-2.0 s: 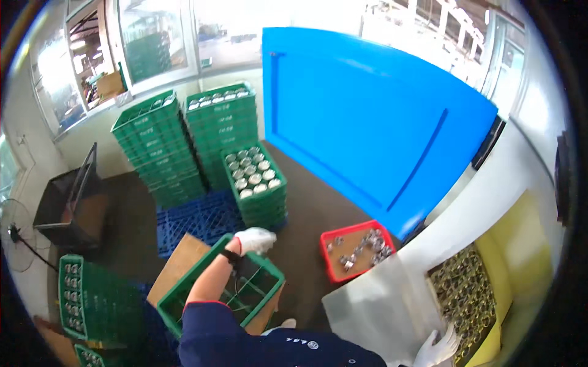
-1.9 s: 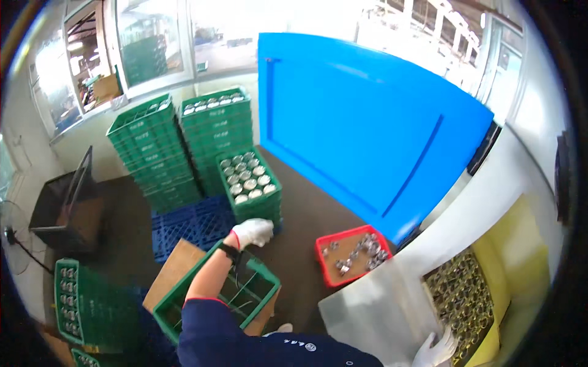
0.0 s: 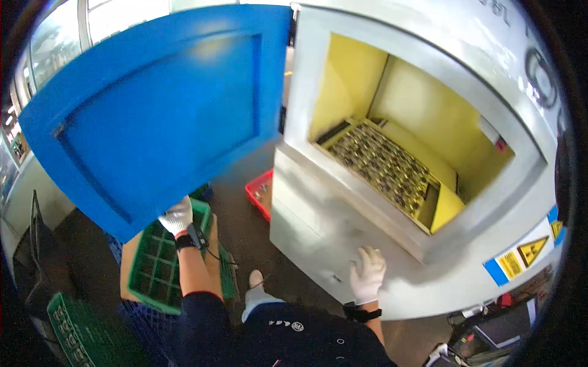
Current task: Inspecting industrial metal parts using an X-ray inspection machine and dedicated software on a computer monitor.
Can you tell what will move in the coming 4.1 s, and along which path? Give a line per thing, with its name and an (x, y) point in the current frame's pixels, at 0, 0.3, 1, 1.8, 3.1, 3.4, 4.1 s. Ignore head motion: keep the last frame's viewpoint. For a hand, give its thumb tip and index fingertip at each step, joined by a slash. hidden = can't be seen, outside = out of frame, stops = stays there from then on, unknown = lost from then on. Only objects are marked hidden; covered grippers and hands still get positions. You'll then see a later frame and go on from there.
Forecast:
blue X-ray machine door: (161, 115) (163, 160) (450, 203) (433, 145) (458, 185) (453, 214) (453, 214)
left hand: (154, 201)/(160, 190) (181, 250)/(186, 241) (381, 302)/(398, 293) (450, 219)/(451, 221) (443, 189)/(427, 164) (424, 218)/(402, 198) (404, 318)/(407, 307)
right hand: (351, 264)/(360, 247) (358, 326)/(364, 319) (355, 332)/(358, 327) (327, 363)/(322, 363) outside outside outside

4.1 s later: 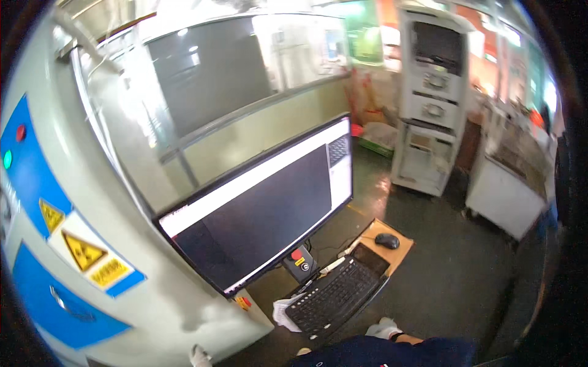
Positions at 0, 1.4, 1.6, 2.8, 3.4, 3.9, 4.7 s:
black computer mouse: (387, 240) (387, 240) (387, 240) (387, 240) (387, 240) (390, 254) (392, 255)
left hand: (199, 345)/(191, 337) outside (327, 355)/(320, 351) (300, 338)/(296, 334) (270, 312)/(266, 306) (271, 304)/(262, 299) (276, 305)/(268, 299)
right hand: (373, 332)/(374, 328) (401, 348)/(405, 354) (405, 345)/(405, 352) (437, 278)/(436, 272) (413, 245)/(411, 233) (390, 263)/(390, 250) (392, 261)/(390, 253)

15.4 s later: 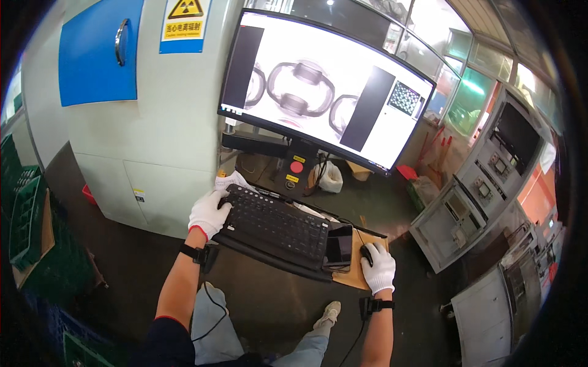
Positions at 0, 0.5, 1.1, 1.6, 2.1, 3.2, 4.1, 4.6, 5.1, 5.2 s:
left hand: (226, 204)/(223, 194) (224, 203)/(221, 194) (224, 203)/(221, 194) (225, 203)/(222, 193) (224, 204)/(221, 194) (225, 204)/(222, 194) (225, 203)/(222, 194) (220, 197)/(217, 182) (223, 313)/(229, 303) (225, 323)/(231, 313)
right hand: (363, 260)/(368, 244) (361, 260)/(367, 244) (361, 260)/(367, 244) (361, 260)/(367, 244) (361, 260)/(366, 245) (361, 260)/(366, 245) (361, 260)/(367, 246) (362, 259)/(369, 245) (355, 252)/(362, 238) (354, 252)/(361, 237)

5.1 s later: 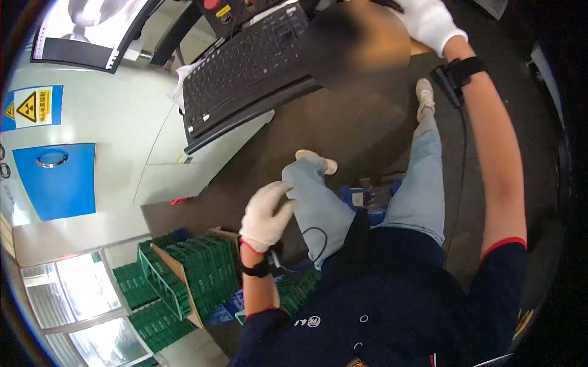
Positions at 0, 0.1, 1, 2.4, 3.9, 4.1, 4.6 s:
black computer mouse: (393, 5) hidden hidden (384, 0) stops
left hand: (286, 201)/(284, 184) (298, 209)/(296, 194) (247, 354)/(252, 342) (188, 92)/(181, 88) (197, 88)/(190, 86) stops

